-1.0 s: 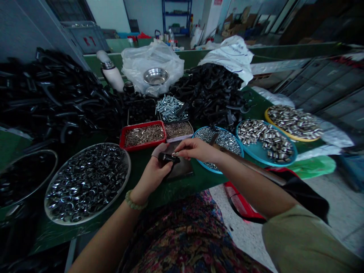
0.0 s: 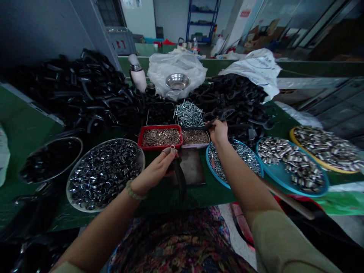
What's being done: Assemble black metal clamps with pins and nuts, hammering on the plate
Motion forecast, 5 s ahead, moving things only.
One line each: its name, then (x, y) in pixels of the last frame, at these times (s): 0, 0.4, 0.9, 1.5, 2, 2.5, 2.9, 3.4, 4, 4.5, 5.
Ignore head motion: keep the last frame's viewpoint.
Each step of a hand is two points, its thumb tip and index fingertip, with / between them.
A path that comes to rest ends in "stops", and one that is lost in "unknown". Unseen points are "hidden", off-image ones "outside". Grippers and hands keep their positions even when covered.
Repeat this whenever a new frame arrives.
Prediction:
black clamp lever with silver barrel nut: (179, 171) (181, 180) (184, 185) (185, 183) (173, 171) (179, 169) (179, 169) (179, 169) (182, 168) (184, 170) (185, 169)
black hooked clamp handle: (212, 126) (210, 172) (208, 190) (211, 197) (190, 169) (186, 158) (186, 158) (186, 158) (189, 161) (190, 160) (192, 163)
left hand: (174, 151)/(179, 155) (184, 162)/(184, 163) (193, 172)/(193, 168) (192, 176)/(193, 172) (181, 170)/(181, 156) (165, 135)/(169, 133) (163, 130)/(166, 125) (178, 160)/(180, 152) (178, 161)/(183, 151) (188, 168)/(188, 163) (192, 167)/(191, 159)
right hand: (212, 121)/(216, 115) (205, 170)/(204, 168) (200, 163)/(201, 175) (193, 163)/(197, 176) (188, 139)/(183, 148) (172, 137)/(170, 135) (173, 135)/(169, 134) (195, 155)/(194, 156) (193, 163)/(194, 163) (196, 161)/(192, 157) (199, 166)/(191, 160)

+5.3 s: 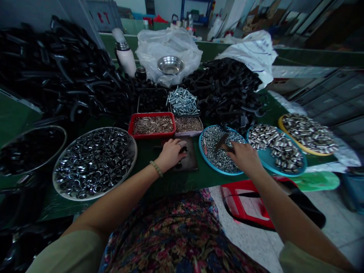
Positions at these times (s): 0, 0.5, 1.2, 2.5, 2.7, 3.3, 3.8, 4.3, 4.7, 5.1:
wooden-handled hammer: (239, 156) (205, 156) (204, 151) (239, 155) stops
black clamp lever with silver barrel nut: (177, 158) (177, 158) (175, 159) (170, 157) (170, 157) (170, 157) (171, 159) (172, 157) (172, 156) (173, 154)
black hooked clamp handle: (183, 149) (183, 148) (179, 147) (181, 160) stops
left hand: (185, 155)/(186, 145) (185, 154)/(183, 138) (171, 163)/(177, 150) (186, 119)/(184, 123) (186, 122)/(185, 123) (182, 122)/(184, 123) (173, 150)/(170, 147) (173, 150)/(172, 150) (173, 153)/(175, 152) (176, 153)/(175, 153)
right hand: (227, 149)/(229, 142) (200, 156)/(194, 149) (204, 150)/(200, 143) (189, 124)/(188, 124) (190, 122)/(189, 123) (185, 144)/(183, 145) (182, 144)/(181, 145) stops

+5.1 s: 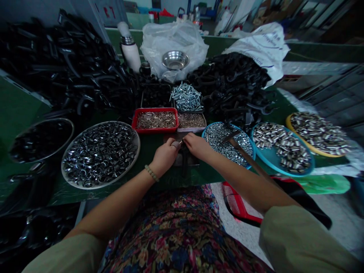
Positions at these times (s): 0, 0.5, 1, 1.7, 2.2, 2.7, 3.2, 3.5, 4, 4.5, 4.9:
wooden-handled hammer: (246, 156) (243, 154) (204, 143) (194, 145) (211, 143) (219, 147) (218, 151) (212, 153) (209, 152) (243, 160) (243, 160)
left hand: (178, 149)/(177, 148) (177, 151)/(179, 149) (177, 157)/(179, 153) (176, 155)/(177, 148) (187, 117)/(187, 120) (182, 145)/(184, 145) (181, 152)/(182, 150) (175, 162)/(177, 148) (147, 154)/(152, 149) (53, 131)/(57, 130) (59, 131)/(57, 127)
right hand: (185, 141)/(183, 141) (241, 152)/(245, 149) (204, 150)/(200, 136) (200, 151)/(195, 139) (212, 152)/(210, 138) (215, 153)/(212, 142) (214, 157)/(211, 145) (205, 161)/(203, 144) (218, 160)/(215, 146) (186, 160)/(193, 162) (187, 155)/(193, 153)

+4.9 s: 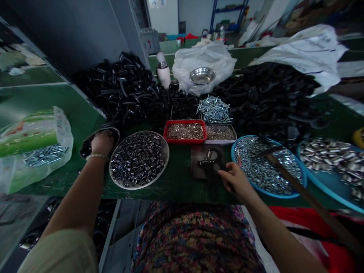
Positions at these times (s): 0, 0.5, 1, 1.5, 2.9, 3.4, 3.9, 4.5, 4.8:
black clamp lever with silver barrel nut: (208, 168) (215, 172) (213, 172) (216, 174) (87, 181) hidden hidden hidden hidden
black hooked clamp handle: (224, 168) (234, 175) (234, 183) (240, 189) (94, 185) hidden hidden hidden hidden
silver bolt: hidden hidden hidden hidden hidden (210, 133) (228, 165) (224, 153) (220, 166)
small black cap: hidden hidden hidden hidden hidden hidden hidden (217, 151) (216, 161)
left hand: (113, 138)/(112, 135) (118, 136)/(114, 133) (142, 138)/(142, 134) (204, 164)/(204, 157) (84, 180)/(84, 176) unknown
right hand: (220, 171)/(226, 169) (226, 176)/(226, 171) (228, 175)/(226, 172) (232, 174)/(231, 180) (203, 112)/(201, 116) (211, 136)/(210, 133) (229, 167)/(227, 166) (223, 155)/(221, 151) (216, 167)/(213, 162)

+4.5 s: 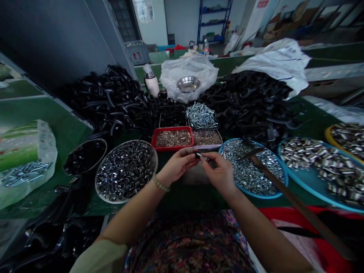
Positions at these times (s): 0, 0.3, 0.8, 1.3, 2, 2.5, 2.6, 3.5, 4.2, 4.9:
silver bolt: (204, 158) (201, 171) (188, 174) (191, 177) (265, 189) (243, 179) (239, 178) (213, 176) (210, 172) (209, 180)
small black cap: (198, 155) (198, 166) (185, 180) (194, 183) (271, 193) (246, 189) (241, 189) (220, 179) (214, 181) hidden
left hand: (195, 154)/(196, 149) (198, 172)/(196, 160) (188, 184)/(188, 176) (152, 153)/(152, 153) (245, 168)/(247, 166) (244, 172)/(239, 169) (240, 174)/(233, 170) (207, 184)/(218, 198) unknown
right hand: (203, 159)/(202, 156) (197, 172)/(195, 167) (195, 178)/(194, 174) (196, 186)/(192, 183) (270, 197)/(265, 187) (250, 194)/(245, 185) (245, 193)/(241, 184) (223, 183)/(220, 177) (220, 185)/(212, 177) (220, 199)/(207, 187)

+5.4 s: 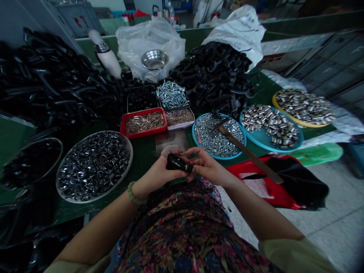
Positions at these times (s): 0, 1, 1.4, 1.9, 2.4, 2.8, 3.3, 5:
wooden-handled hammer: (241, 148) (241, 148) (241, 148) (241, 148) (241, 148) (232, 138) (190, 145) (242, 145)
black clamp lever: (178, 163) (172, 151) (173, 149) (173, 148) (173, 147) (173, 147) (174, 146) (170, 144)
left hand: (186, 173)/(180, 151) (174, 155)/(179, 145) (174, 157)/(175, 143) (175, 156)/(172, 140) (176, 156)/(172, 139) (175, 155)/(172, 141) (175, 155)/(171, 138) (161, 133)/(164, 133)
right hand: (190, 167)/(186, 154) (154, 116)/(154, 118) (150, 117)/(149, 117) (177, 138)/(177, 140) (178, 143)/(178, 143) (224, 135)/(226, 130) (187, 143)/(182, 138) (267, 119)/(266, 123)

